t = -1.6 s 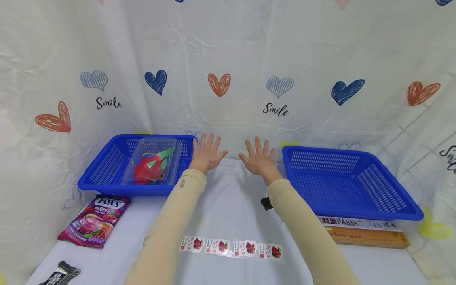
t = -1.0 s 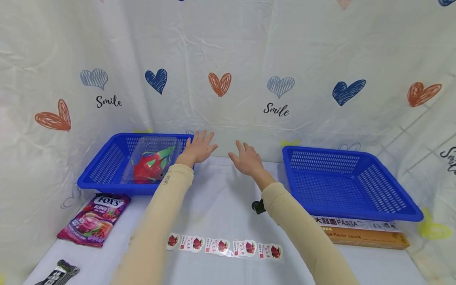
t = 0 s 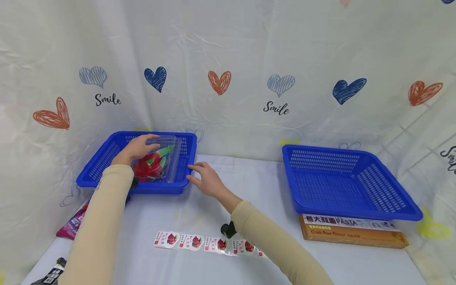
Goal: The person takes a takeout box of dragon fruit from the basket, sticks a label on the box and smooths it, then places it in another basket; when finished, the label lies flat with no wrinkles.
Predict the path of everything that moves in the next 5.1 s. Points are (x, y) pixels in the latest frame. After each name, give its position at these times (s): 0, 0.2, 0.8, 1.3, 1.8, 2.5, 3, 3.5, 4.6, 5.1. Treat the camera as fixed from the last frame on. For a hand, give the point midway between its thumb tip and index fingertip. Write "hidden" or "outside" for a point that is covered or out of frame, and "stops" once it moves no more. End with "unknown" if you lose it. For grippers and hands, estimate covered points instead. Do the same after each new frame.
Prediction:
clear plastic box of dragon fruit: (152, 161) (152, 161) (152, 160) (153, 160) (157, 160) (161, 160) (161, 160) (161, 159) (159, 158) (157, 151)
left hand: (165, 142) (155, 145) (144, 154) (144, 155) (150, 156) (153, 156) (154, 156) (154, 157) (151, 150) (146, 141)

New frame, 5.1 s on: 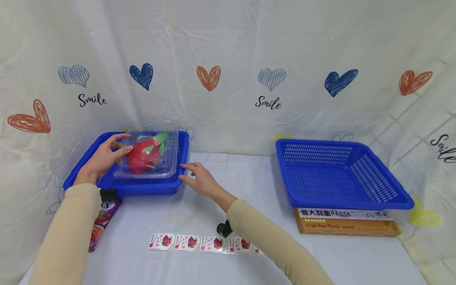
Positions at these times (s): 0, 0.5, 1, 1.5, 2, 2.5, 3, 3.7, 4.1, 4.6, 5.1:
clear plastic box of dragon fruit: (147, 152) (151, 147) (158, 142) (165, 141) (174, 143) (195, 148) (209, 160) (222, 174) (225, 179) (228, 184) (229, 186)
left hand: (135, 141) (138, 136) (145, 131) (154, 131) (164, 133) (182, 140) (198, 151) (212, 166) (215, 171) (218, 177) (220, 178)
right hand: (185, 171) (186, 171) (196, 159) (199, 140) (206, 140) (223, 144) (237, 153) (250, 168) (253, 173) (255, 179) (255, 180)

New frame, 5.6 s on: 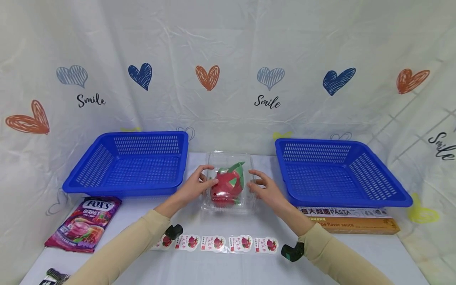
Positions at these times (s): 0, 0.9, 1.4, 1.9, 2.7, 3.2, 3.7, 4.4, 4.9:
left hand: (221, 175) (223, 169) (222, 169) (208, 187) (239, 227) (261, 239) (262, 243) stops
right hand: (255, 178) (256, 172) (258, 170) (262, 183) (273, 218) (274, 233) (272, 239) stops

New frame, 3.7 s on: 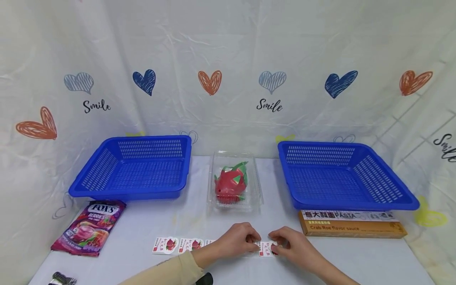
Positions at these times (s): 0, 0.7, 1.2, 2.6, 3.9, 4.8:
dragon fruit label sticker: (270, 249) (270, 250) (270, 250) (271, 246) (265, 221) (262, 210)
left hand: (266, 247) (266, 248) (266, 248) (266, 251) (269, 241) (262, 205)
right hand: (276, 243) (275, 246) (277, 246) (279, 243) (277, 218) (275, 201)

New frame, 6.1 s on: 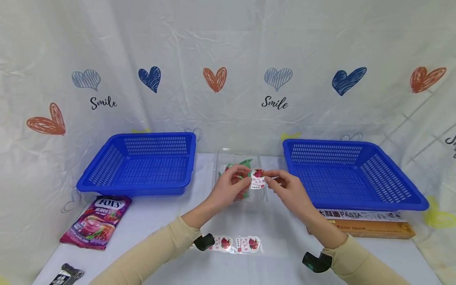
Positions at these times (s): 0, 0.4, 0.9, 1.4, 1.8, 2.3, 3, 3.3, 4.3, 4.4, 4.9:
dragon fruit label sticker: (258, 179) (254, 176) (248, 172) (245, 169) (242, 168) (241, 166) stops
left hand: (258, 176) (257, 174) (252, 169) (248, 167) (246, 167) (245, 165) (242, 166) stops
right hand: (271, 177) (265, 172) (259, 170) (255, 169) (251, 167) (250, 166) (247, 167) stops

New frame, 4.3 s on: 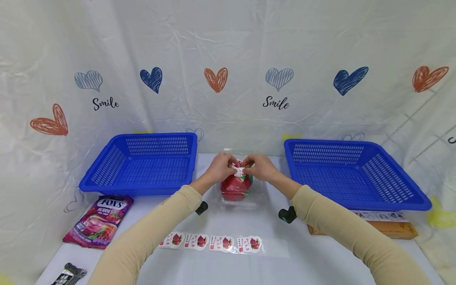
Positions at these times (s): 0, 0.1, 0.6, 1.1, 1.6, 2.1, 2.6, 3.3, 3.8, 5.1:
left hand: (243, 168) (243, 169) (244, 169) (243, 168) (243, 169) (243, 170) (245, 170) (244, 171) (245, 171) (228, 177)
right hand: (249, 170) (249, 170) (249, 170) (248, 169) (248, 171) (247, 172) (248, 171) (247, 171) (248, 172) (264, 176)

